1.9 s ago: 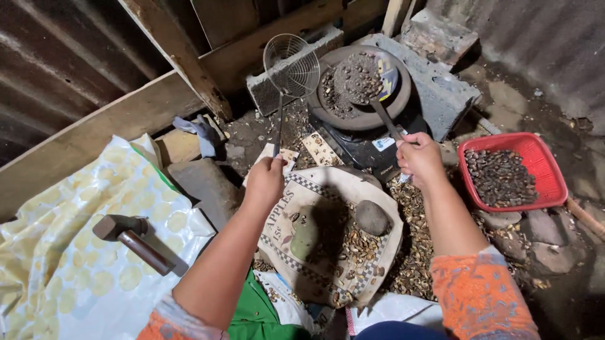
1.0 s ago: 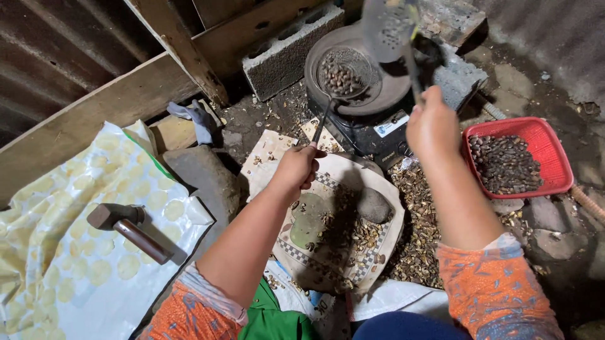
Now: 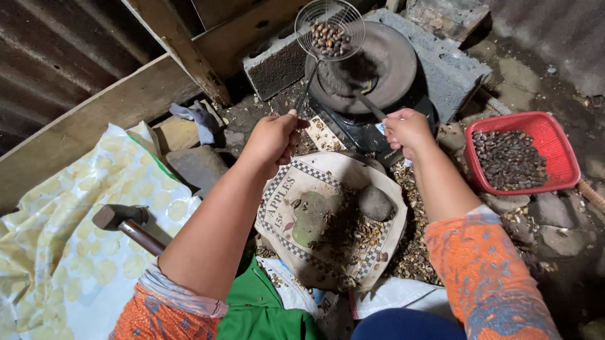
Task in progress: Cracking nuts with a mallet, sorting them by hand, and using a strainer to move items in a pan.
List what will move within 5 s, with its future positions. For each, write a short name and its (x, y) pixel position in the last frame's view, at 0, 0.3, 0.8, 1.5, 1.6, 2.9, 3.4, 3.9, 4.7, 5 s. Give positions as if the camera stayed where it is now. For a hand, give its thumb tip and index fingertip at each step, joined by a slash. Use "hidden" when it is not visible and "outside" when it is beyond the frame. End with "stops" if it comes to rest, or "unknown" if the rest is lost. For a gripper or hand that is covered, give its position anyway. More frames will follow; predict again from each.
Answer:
wire mesh strainer: (329, 30) (326, 31) (325, 30) (326, 60) (344, 70) (343, 92) (335, 76) (339, 68) (326, 55) (314, 64)
perforated metal ladle: (354, 76) (355, 72) (355, 70) (400, 50) (398, 54) (485, 136) stops
left hand: (292, 111)/(305, 128) (287, 110)/(300, 128) (286, 112)/(296, 128) (303, 131)/(310, 145) (316, 135)/(323, 147) unknown
right hand: (388, 122)/(390, 115) (390, 119)/(394, 112) (393, 117)/(396, 111) (439, 119)/(442, 111) (441, 118)/(445, 111) (414, 189)/(419, 171) (366, 147)/(369, 135) (397, 144)/(399, 130) (399, 138)/(397, 125) (397, 143)/(393, 128)

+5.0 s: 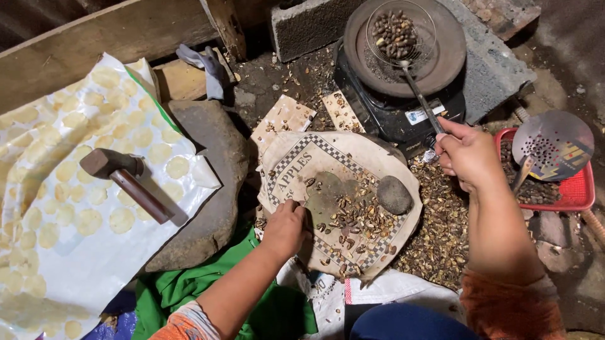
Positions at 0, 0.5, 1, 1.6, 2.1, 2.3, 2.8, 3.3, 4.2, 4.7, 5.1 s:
wire mesh strainer: (400, 34) (386, 69) (415, 80) (415, 80) (415, 80) (415, 80) (371, 42) (378, 67) stops
beige apple-print cloth: (340, 202) (341, 205) (343, 191) (388, 177) (317, 183) (316, 183) (308, 184) stops
round grey stone: (394, 195) (394, 195) (408, 188) (509, 188) (335, 213) (340, 213) (340, 213) (340, 213) (340, 213) (354, 196) (332, 185)
handful of dark roasted nuts: hidden hidden hidden hidden hidden hidden hidden (376, 48) (306, 174) (297, 181) (305, 186)
left hand: (304, 234)/(302, 207) (284, 193)/(272, 179) (286, 171)/(267, 165) (403, 157)/(410, 145) (252, 189)/(231, 171) (285, 191)/(281, 182) (318, 190)/(323, 183) (305, 170)/(310, 163) (299, 158)/(314, 156) (305, 185)/(305, 177) (311, 190)/(305, 181)
right hand: (441, 138)/(436, 121) (428, 148)/(435, 133) (397, 199)/(399, 171) (523, 189)/(534, 150) (331, 226)/(325, 199) (400, 175)/(402, 162) (458, 119)/(460, 114) (364, 49)/(393, 44) (325, 164)/(323, 149) (350, 190)/(354, 180) (319, 189)/(324, 167)

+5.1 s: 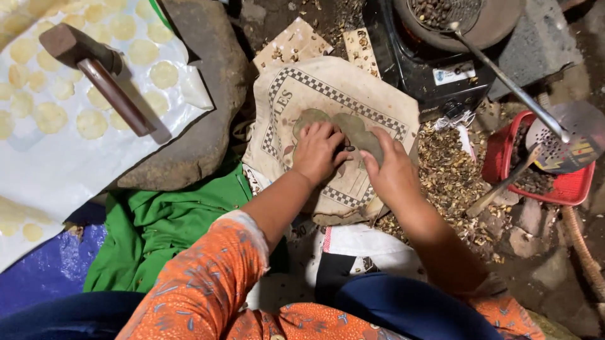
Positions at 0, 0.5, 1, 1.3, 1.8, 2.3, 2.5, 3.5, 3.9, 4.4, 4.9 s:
round grey stone: (372, 149) (371, 150) (358, 139) (355, 141) (353, 138) (354, 142) (346, 138) (339, 141) (342, 142) (346, 141) (343, 146)
left hand: (346, 153)/(341, 142) (340, 146)/(337, 141) (333, 150)/(335, 136) (334, 150)/(333, 143) (328, 154)/(331, 132) (334, 147)/(332, 139) (329, 152)/(329, 129) (326, 156)/(321, 138) (325, 150)/(322, 142) (322, 154)/(324, 139) (326, 150)/(322, 141)
right hand: (362, 153)/(369, 129) (366, 159)/(373, 140) (350, 155)/(354, 130) (353, 150)/(356, 128) (348, 157)/(349, 132) (351, 153)/(350, 126) (341, 157)/(340, 134) (341, 152)/(338, 129) (343, 157)/(342, 133) (346, 155)/(343, 129) (342, 160)/(341, 135)

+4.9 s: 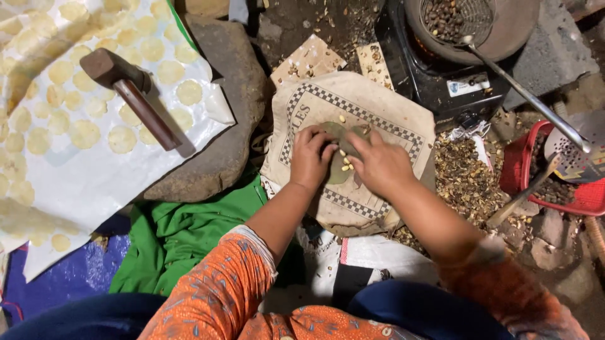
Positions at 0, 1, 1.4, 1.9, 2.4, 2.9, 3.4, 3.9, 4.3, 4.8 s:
round grey stone: (353, 143) (360, 142) (361, 140) (360, 138) (353, 137) (409, 126) (417, 123) stops
left hand: (336, 146)/(332, 138) (341, 150)/(335, 122) (333, 166)/(336, 156) (336, 150)/(332, 126) (337, 163)/(336, 145) (334, 157)/(335, 141) (350, 164)/(358, 154) (348, 154)/(353, 146) (336, 144)/(334, 141) (314, 126)/(324, 136)
right hand: (351, 157)/(350, 132) (356, 158)/(358, 131) (362, 150)/(362, 125) (357, 151)/(359, 127) (354, 150)/(356, 129) (400, 154)/(397, 132) (382, 164)/(384, 157) (393, 164)/(394, 152) (410, 150)/(407, 147) (393, 158)/(394, 161)

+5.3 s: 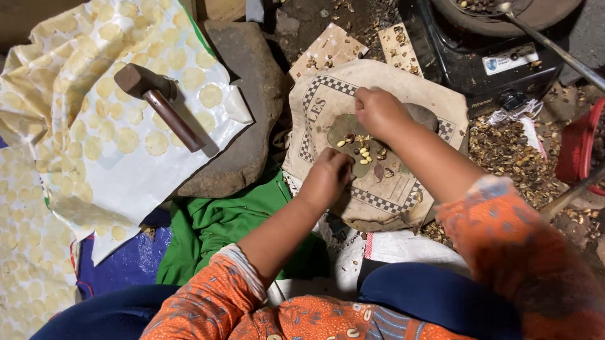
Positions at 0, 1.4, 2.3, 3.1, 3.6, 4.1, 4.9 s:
brown mallet: (149, 93) (149, 93) (149, 93) (125, 46) (189, 83) (194, 78) (163, 104)
handful of pale nut kernels: (363, 155) (340, 162) (315, 121) (153, 120) (72, 120) stops
left hand: (351, 176)/(350, 161) (346, 150)/(350, 143) (313, 98)/(329, 102) (103, 94)/(97, 86) (193, 98)/(188, 84) (111, 96)/(84, 84) (189, 107)/(181, 102)
right hand: (361, 119)/(361, 112) (385, 161)/(382, 156) (352, 125)/(351, 104) (149, 68)/(169, 58) (216, 104)/(239, 96) (217, 100)/(239, 90) (192, 122)/(203, 121)

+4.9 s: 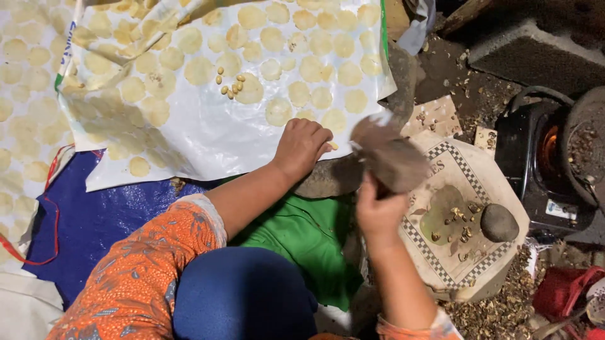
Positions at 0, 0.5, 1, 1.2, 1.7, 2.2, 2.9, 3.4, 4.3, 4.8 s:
brown mallet: (388, 161) (368, 144) (342, 153) (362, 132) (327, 145) (344, 130) (390, 105) (346, 116) (336, 112) (386, 98)
left hand: (329, 142)/(324, 133) (252, 86)/(253, 76) (281, 121)/(279, 114) (311, 147)/(312, 129) (277, 130)/(269, 84) (268, 96)/(263, 80) (331, 134)/(326, 125) (273, 109)/(257, 73) (273, 111)/(275, 105) (310, 130)/(303, 124)
right hand: (366, 175)/(372, 178) (359, 165)/(374, 155) (337, 168)/(357, 167) (356, 154)/(374, 154) (329, 169)/(341, 165) (348, 146)/(365, 144) (376, 136)/(391, 134) (349, 143)/(363, 140) (337, 140)/(358, 138) (362, 131)/(379, 140)

